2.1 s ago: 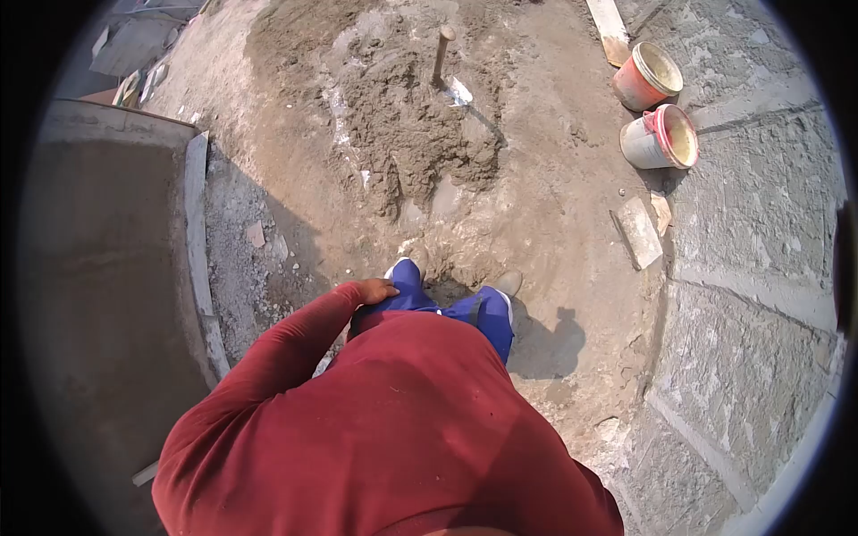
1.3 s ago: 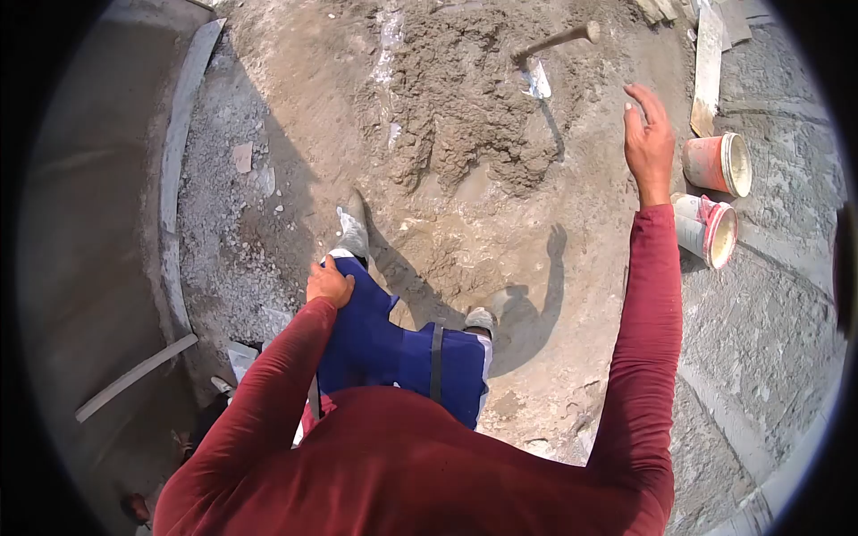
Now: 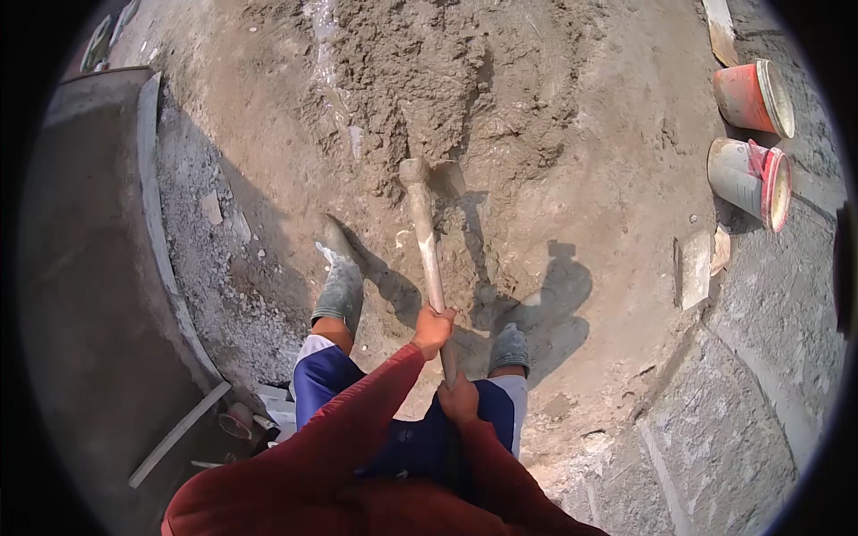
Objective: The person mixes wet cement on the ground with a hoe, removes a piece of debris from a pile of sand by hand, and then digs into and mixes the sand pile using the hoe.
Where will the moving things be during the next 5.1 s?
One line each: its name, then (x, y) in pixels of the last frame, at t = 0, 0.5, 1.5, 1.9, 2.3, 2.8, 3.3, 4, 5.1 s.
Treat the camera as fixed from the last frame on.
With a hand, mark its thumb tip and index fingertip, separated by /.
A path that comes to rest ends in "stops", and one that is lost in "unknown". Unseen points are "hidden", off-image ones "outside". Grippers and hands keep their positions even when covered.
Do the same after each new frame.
wooden-handled hoe: (429, 255) (447, 141) (457, 255) (336, 96) (422, 224) (572, 160) (525, 266) (587, 219) (508, 270)
left hand: (455, 307)/(448, 311) (457, 169)/(448, 170) (475, 284)/(468, 286) (350, 118)/(329, 118) (436, 249)/(425, 247) (579, 231)/(562, 211) (519, 314)/(510, 302) (572, 253)/(565, 232) (505, 322)/(495, 310)
right hand: (442, 384)/(454, 377) (441, 252)/(446, 252) (481, 378)/(487, 371) (351, 218)/(344, 215) (436, 319)/(435, 316) (521, 314)/(525, 303) (488, 368)/(490, 364) (560, 281)/(551, 270) (474, 366)/(478, 360)

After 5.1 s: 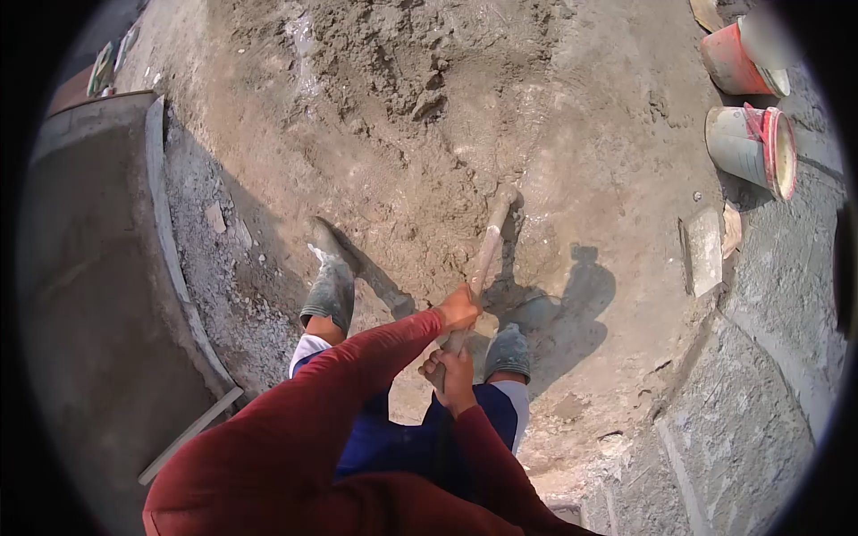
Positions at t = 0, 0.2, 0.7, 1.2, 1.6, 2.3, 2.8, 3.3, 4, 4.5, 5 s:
wooden-handled hoe: (485, 257) (459, 256) (443, 164) (575, 416) (510, 234) (420, 138) (382, 117) (387, 164) (391, 169) (454, 291) (442, 35)
left hand: (479, 310)/(472, 299) (456, 346)/(448, 330) (455, 197)/(453, 196) (598, 416)/(595, 412) (557, 274)/(549, 258) (432, 184)/(416, 181) (402, 191)/(388, 181) (409, 208)/(392, 205) (426, 213)/(417, 214) (469, 338)/(462, 331) (448, 78)/(427, 66)
right hand: (439, 353)/(444, 348) (412, 406)/(420, 385) (422, 240)/(423, 237) (564, 500)/(567, 497) (527, 376)/(537, 364) (410, 227)/(409, 227) (382, 294)/(386, 288) (393, 255)/(392, 257) (423, 332)/(432, 322) (436, 430)/(442, 425) (421, 96)/(413, 99)

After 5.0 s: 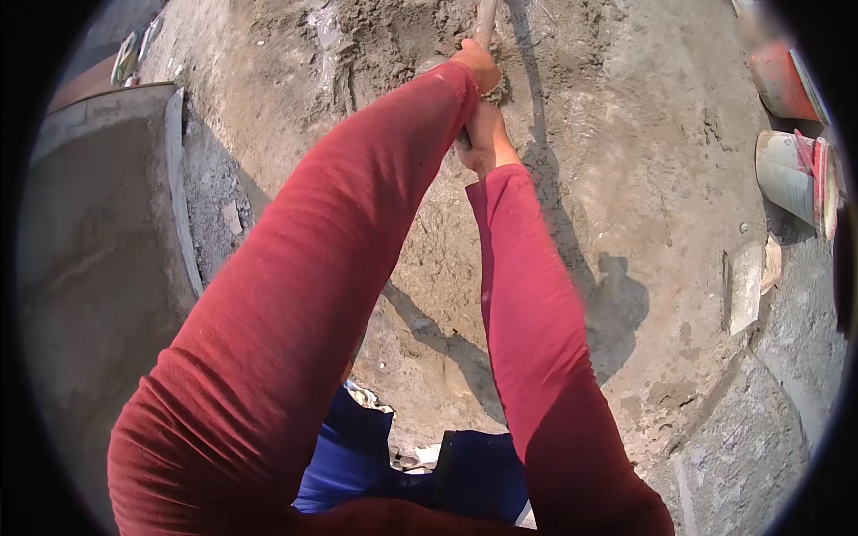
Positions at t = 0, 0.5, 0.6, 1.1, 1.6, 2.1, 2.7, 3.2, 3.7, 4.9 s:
wooden-handled hoe: (485, 24) (501, 269) (506, 289) (592, 54) (549, 265) (549, 21) (497, 289) (398, 41) (462, 279) outside
left hand: (491, 78)/(465, 61) (505, 334)/(496, 324) (507, 363)/(501, 347) (581, 89)/(560, 65) (537, 328)/(524, 316) (546, 68)/(518, 52) (494, 370)/(481, 356) (405, 108)/(386, 92) (476, 330)/(472, 321) (249, 533)/(248, 529)
right hand: (459, 97)/(448, 101) (449, 420)/(455, 411) (441, 441)/(448, 432) (550, 96)/(543, 92) (479, 405)/(481, 399) (509, 110)/(503, 103) (438, 449)/(443, 442) (372, 157)/(362, 154) (449, 404)/(449, 398) outside

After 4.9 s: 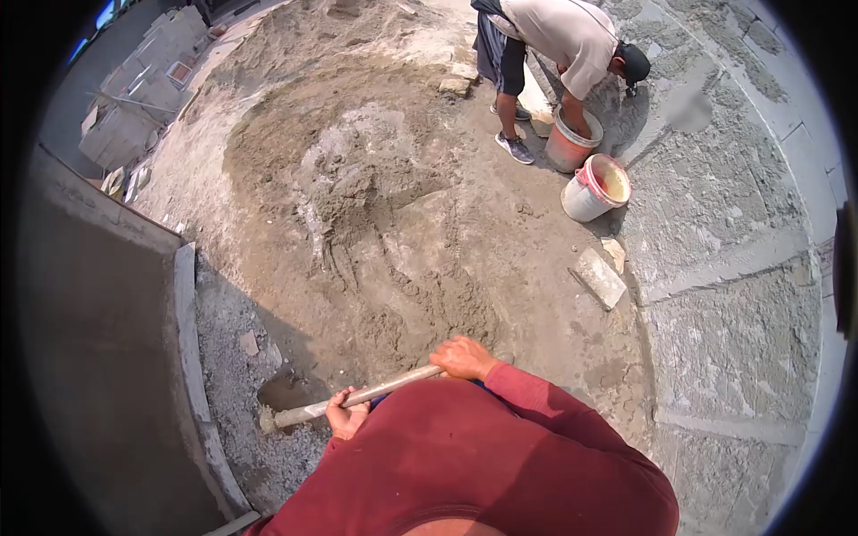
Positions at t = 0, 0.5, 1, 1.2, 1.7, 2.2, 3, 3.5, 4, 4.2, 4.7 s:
wooden-handled hoe: (328, 407) (288, 386) (264, 279) (255, 243) (286, 152) (349, 169) (360, 183) (344, 186) (408, 250) (384, 235) (318, 188)
left hand: (343, 396)/(341, 397) (304, 378)/(304, 380) (286, 281)/(283, 282) (275, 245)/(272, 245) (297, 151)/(296, 151) (361, 184)/(358, 191) (370, 180)/(367, 185) (351, 205)/(342, 208) (424, 250)/(424, 254) (399, 228)/(399, 230) (321, 202)/(315, 206)
right hand: (444, 374)/(442, 362) (384, 367)/(387, 362) (369, 272)/(372, 264) (359, 247)/(361, 239) (331, 202)/(339, 198) (352, 195)/(357, 199) (378, 230)/(381, 231) (345, 201)/(345, 202) (450, 279)/(454, 279) (427, 268)/(429, 268) (317, 200)/(317, 201)

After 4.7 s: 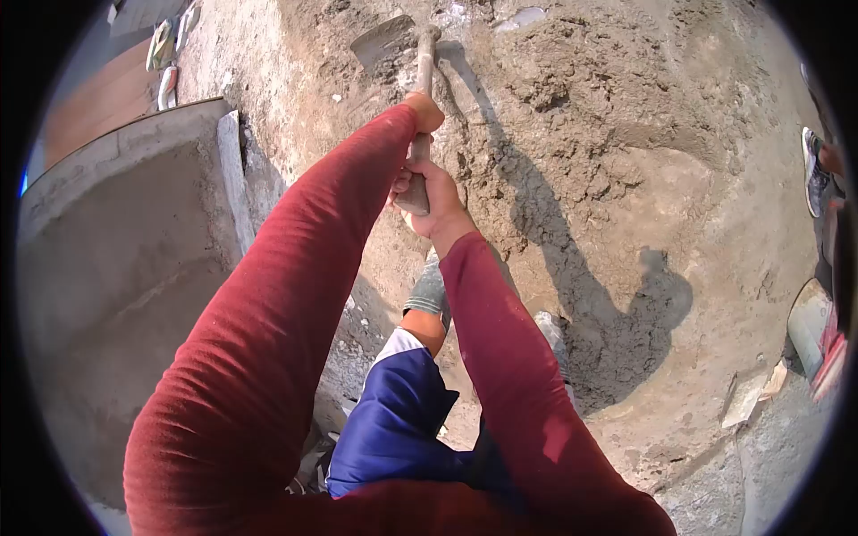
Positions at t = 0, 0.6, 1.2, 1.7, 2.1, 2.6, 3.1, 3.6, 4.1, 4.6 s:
wooden-handled hoe: (424, 87) (582, 323) (706, 78) (633, 303) (751, 169) (633, 402) (790, 238) (630, 388) (701, 91) (620, 116)
left hand: (434, 114)/(421, 115) (596, 376)/(589, 370) (689, 143)/(665, 116) (638, 379)/(628, 360) (714, 200)/(704, 159) (592, 465)/(590, 445) (750, 275)/(755, 232) (595, 440)/(590, 424) (700, 170)/(686, 160) (606, 182)/(581, 150)
right hand: (411, 161)/(409, 164) (563, 474)/(569, 467) (639, 192)/(637, 188) (540, 459)/(551, 448) (709, 228)/(706, 225) (534, 500)/(538, 495) (751, 286)/(748, 282) (537, 475)/(540, 473) (617, 269)/(620, 252) (579, 222)/(576, 222)

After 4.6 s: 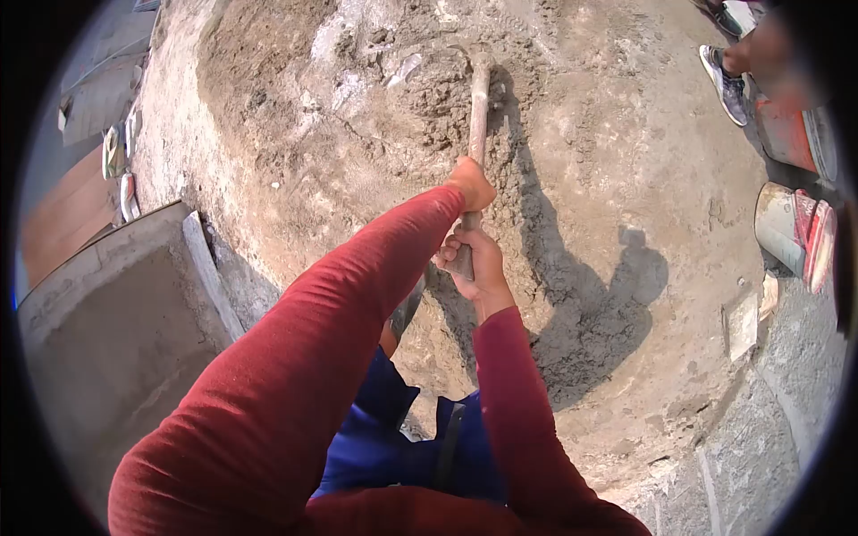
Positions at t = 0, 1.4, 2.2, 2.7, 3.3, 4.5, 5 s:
wooden-handled hoe: (477, 134) (468, 211) (523, 27) (557, 244) (499, 145) (489, 354) (402, 157)
left hand: (489, 192)/(464, 173) (498, 270)/(487, 266) (515, 72)/(499, 61) (556, 312)/(543, 298) (529, 226)/(521, 215) (536, 396)/(536, 388) (403, 193)/(396, 195)
right hand: (461, 236)/(459, 236) (479, 325)/(479, 324) (483, 89)/(478, 88) (527, 359)/(526, 358) (496, 330)/(500, 318) (551, 450)/(557, 444) (378, 231)/(375, 232)

